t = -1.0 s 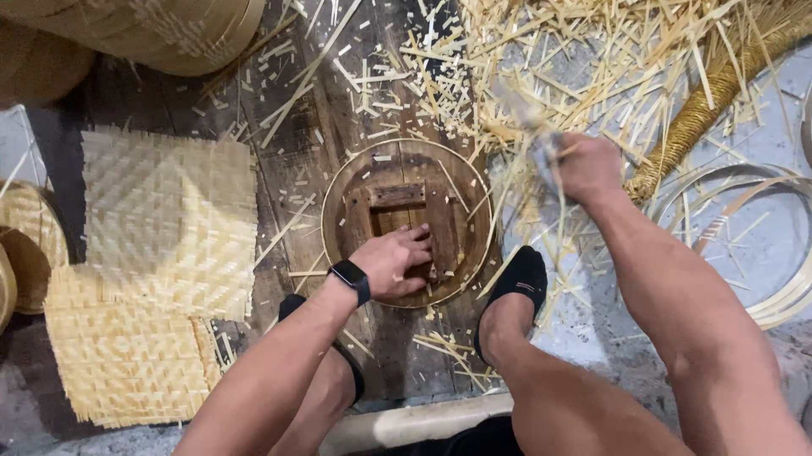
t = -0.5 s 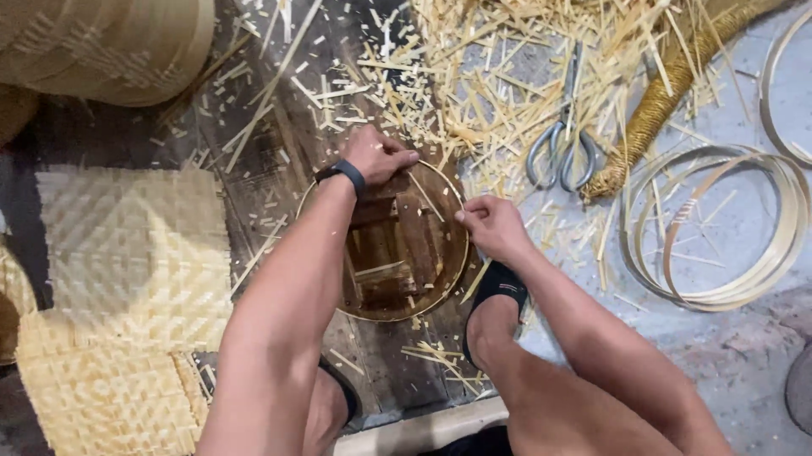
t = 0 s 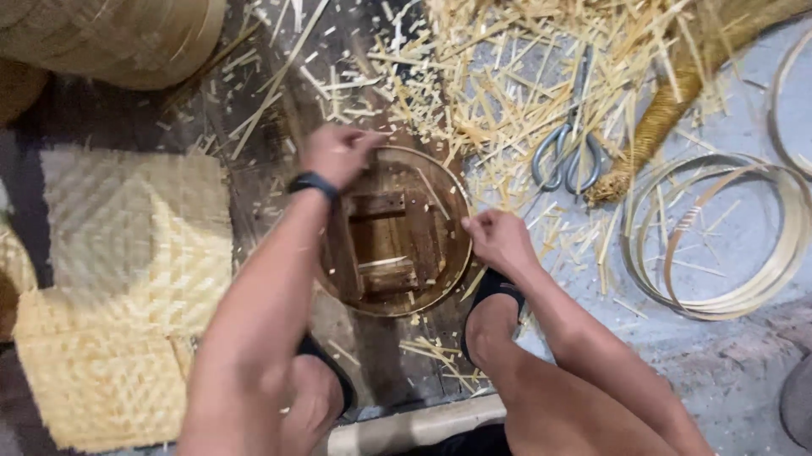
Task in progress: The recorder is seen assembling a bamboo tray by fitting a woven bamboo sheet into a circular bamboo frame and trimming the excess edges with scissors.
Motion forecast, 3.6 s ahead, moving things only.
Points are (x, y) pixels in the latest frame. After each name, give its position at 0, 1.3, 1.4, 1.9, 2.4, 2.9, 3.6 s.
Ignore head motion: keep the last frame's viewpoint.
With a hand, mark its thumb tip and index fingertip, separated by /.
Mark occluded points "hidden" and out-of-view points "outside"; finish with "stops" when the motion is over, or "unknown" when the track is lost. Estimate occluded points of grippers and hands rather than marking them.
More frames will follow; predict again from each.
round woven bamboo tray: (391, 231) (397, 193) (395, 191) (368, 186) (325, 148) (365, 166) (402, 115)
dark wooden disc mold with handle: (391, 233) (397, 196) (395, 194) (394, 196) (490, 247) hidden hidden
left hand: (377, 149)/(365, 146) (385, 277)/(385, 279) (382, 274)/(382, 276) (337, 248)/(310, 237) (217, 174)/(246, 165) (226, 120)/(254, 133) (410, 242)/(420, 201)
right hand: (466, 224)/(475, 227) (478, 213)/(482, 216) (476, 212)/(481, 213) (420, 183)/(403, 163) (570, 205)/(523, 196) (494, 224)/(473, 226) (487, 213)/(490, 221)

